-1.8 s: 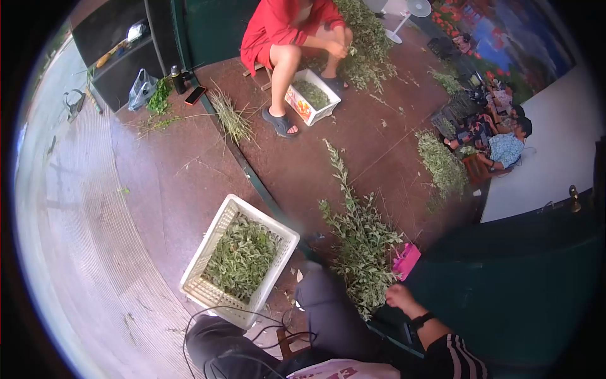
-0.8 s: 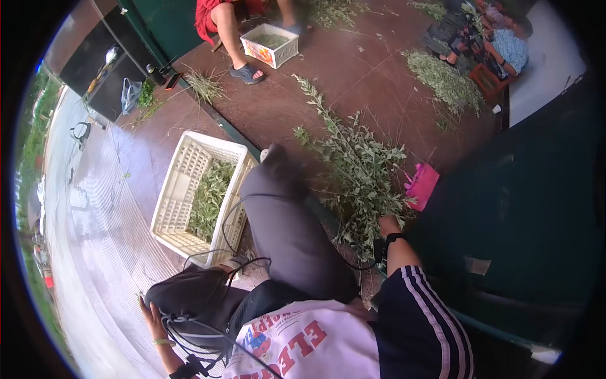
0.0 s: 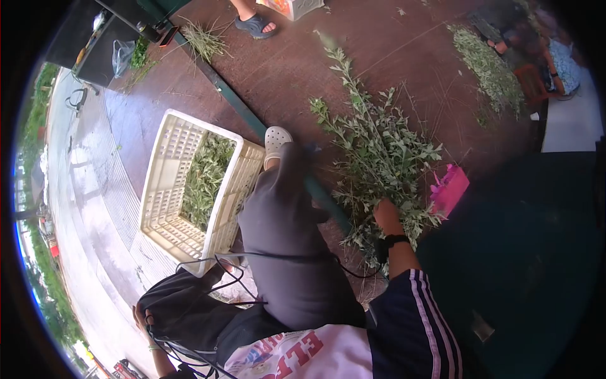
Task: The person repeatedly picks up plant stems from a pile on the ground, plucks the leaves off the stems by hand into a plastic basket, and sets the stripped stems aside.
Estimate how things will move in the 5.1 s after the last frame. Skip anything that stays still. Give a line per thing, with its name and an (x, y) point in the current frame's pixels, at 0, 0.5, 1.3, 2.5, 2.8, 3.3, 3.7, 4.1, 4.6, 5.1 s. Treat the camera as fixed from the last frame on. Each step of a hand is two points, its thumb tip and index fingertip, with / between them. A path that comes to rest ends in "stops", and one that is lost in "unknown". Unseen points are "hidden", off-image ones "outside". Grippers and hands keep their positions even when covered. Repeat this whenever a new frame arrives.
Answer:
leafy mugwort stem: (383, 192) (434, 183) (61, 229) (82, 213) (92, 225) (96, 243) (97, 250) (98, 234) (102, 238) (100, 240)
left hand: (145, 310)/(136, 303) (114, 304)/(105, 292) (129, 312)/(130, 309) (130, 255)/(133, 242) (100, 251)/(101, 237) (100, 250)/(100, 247) (101, 248)/(102, 248) (114, 242)/(114, 241) (111, 245)/(111, 238) (109, 245)/(111, 239)
right hand: (375, 207)/(384, 209) (432, 212)/(432, 196) (100, 303)/(82, 291) (119, 241)/(116, 236) (129, 250)/(126, 247) (141, 258)/(139, 256) (140, 223)/(129, 212) (131, 249)/(124, 241) (141, 239)/(134, 227) (143, 250)/(136, 237)

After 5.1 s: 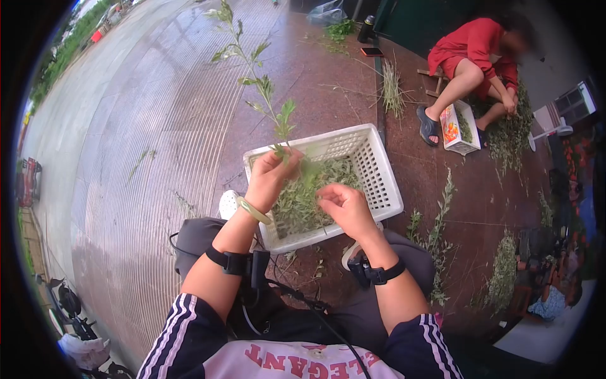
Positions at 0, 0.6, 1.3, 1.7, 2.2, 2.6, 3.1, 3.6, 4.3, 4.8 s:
leafy mugwort stem: (285, 138) (283, 139) (287, 137) (324, 149) (379, 165) (361, 166) (298, 164) (268, 152) (294, 163) (291, 161)
left hand: (297, 159)/(303, 158) (294, 158)/(300, 157) (298, 162)/(304, 160) (320, 184)/(326, 183) (318, 193)/(318, 188) (315, 182)/(317, 179) (298, 162)/(298, 161) (267, 148)/(268, 147) (299, 162)/(299, 162) (296, 165)/(298, 165)
right hand: (319, 205)/(322, 188) (331, 201)/(331, 192) (332, 208)/(332, 205) (335, 185)/(334, 176) (370, 167)/(365, 167) (351, 181)/(344, 178) (327, 205)/(325, 201) (336, 202)/(339, 193) (326, 192)/(328, 189) (342, 186)/(347, 175)

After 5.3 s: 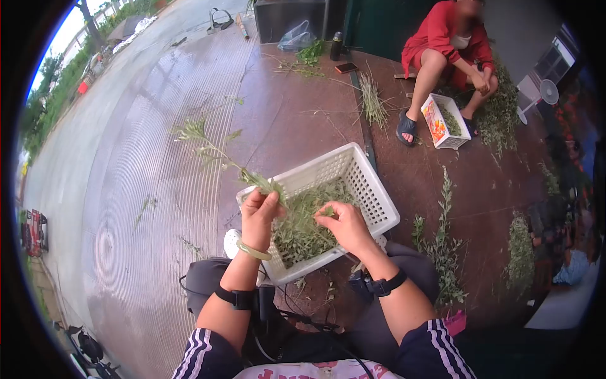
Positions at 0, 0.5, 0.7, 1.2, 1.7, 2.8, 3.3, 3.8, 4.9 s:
leafy mugwort stem: (265, 188) (310, 199) (314, 200) (277, 191) (280, 191) (300, 197) (299, 200) (271, 196) (298, 202)
left hand: (276, 195)/(279, 194) (312, 224)/(310, 215) (311, 224)/(311, 214) (278, 196)/(279, 189) (290, 206)/(288, 204) (302, 215)/(304, 212) (297, 210)/(298, 212) (264, 191)/(269, 192) (277, 198)/(265, 174)
right hand: (318, 220)/(320, 216) (312, 218)/(314, 207) (314, 219)/(312, 210) (317, 232)/(315, 226) (310, 221)/(313, 206) (321, 207)/(324, 195) (314, 217)/(315, 212) (319, 217)/(319, 206) (316, 216)/(310, 223)

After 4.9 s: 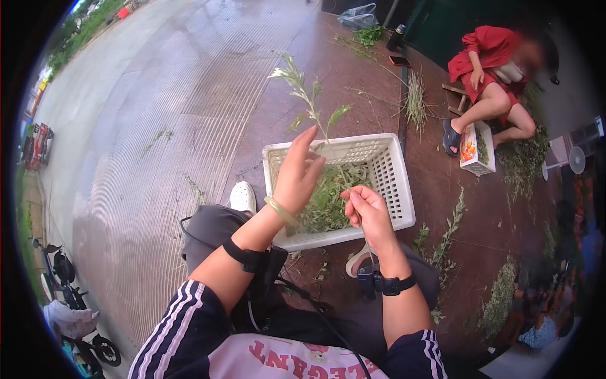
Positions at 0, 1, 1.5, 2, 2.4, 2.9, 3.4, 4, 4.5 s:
leafy mugwort stem: (339, 172) (335, 164) (330, 165) (328, 165) (332, 164) (324, 165) (325, 161) (330, 171) (340, 180)
left hand: (320, 161)/(316, 132) (312, 152)/(294, 130) (326, 177)/(327, 173) (294, 140)/(285, 119) (324, 181)/(327, 177) (290, 134)/(270, 114) (329, 177)/(327, 171) (329, 167)/(333, 167) (317, 159)/(313, 144)
right hand: (353, 192)/(345, 198) (346, 193)/(343, 196) (344, 197)/(339, 199) (343, 199)/(340, 200) (342, 197)/(340, 198) (342, 199)/(343, 200) (340, 198)/(340, 199) (337, 198)/(334, 196) (342, 195)/(336, 195)

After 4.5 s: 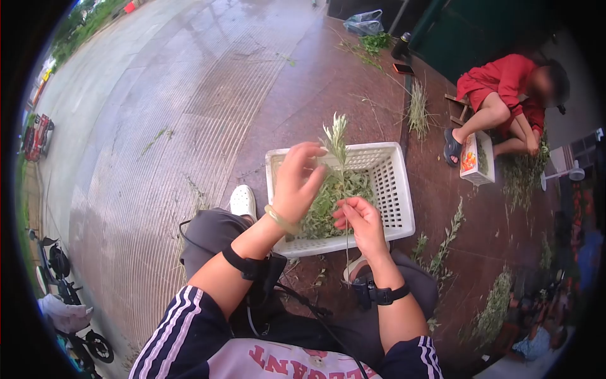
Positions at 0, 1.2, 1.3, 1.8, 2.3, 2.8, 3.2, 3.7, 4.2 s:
leafy mugwort stem: (344, 189) (356, 193) (353, 193) (347, 196) (349, 196) (346, 199) (346, 196) (344, 200) (358, 198)
left hand: (322, 168)/(319, 154) (329, 178)/(331, 157) (329, 174)/(330, 151) (336, 190)/(335, 186) (337, 182)/(337, 174) (340, 192)/(332, 191) (337, 187)/(330, 180) (338, 184)/(327, 182) (337, 191)/(328, 188)
right hand: (345, 205)/(339, 205) (357, 198)/(348, 195) (354, 200)/(344, 198) (347, 204)/(337, 203) (351, 201)/(342, 206) (344, 207)/(336, 211) (348, 203)/(342, 205) (343, 206)/(336, 208) (356, 199)/(348, 201)

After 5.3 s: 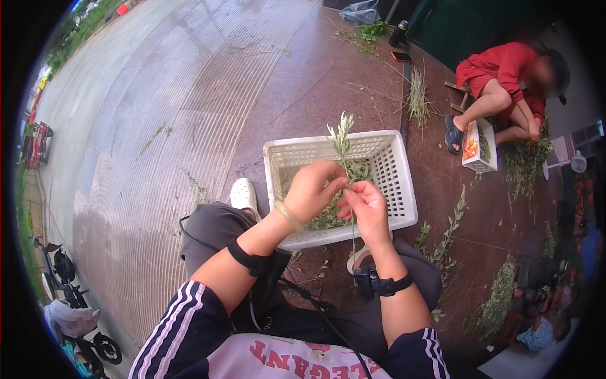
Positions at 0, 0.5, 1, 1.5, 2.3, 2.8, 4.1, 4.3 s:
leafy mugwort stem: (349, 186) (363, 172) (355, 186) (347, 186) (348, 189) (324, 170) (353, 191) (352, 187)
left hand: (344, 182)/(340, 179) (339, 177)/(342, 172) (353, 193)/(345, 196) (345, 178)/(344, 180) (346, 186)/(346, 186) (327, 159)/(327, 162) (351, 193)/(351, 191) (343, 181)/(341, 182)
right hand: (349, 189)/(347, 192) (365, 183)/(364, 186) (358, 185)/(360, 180) (358, 186)/(361, 186) (357, 186)/(357, 184) (352, 190)/(352, 186) (362, 185)/(361, 177) (359, 185)/(357, 180)

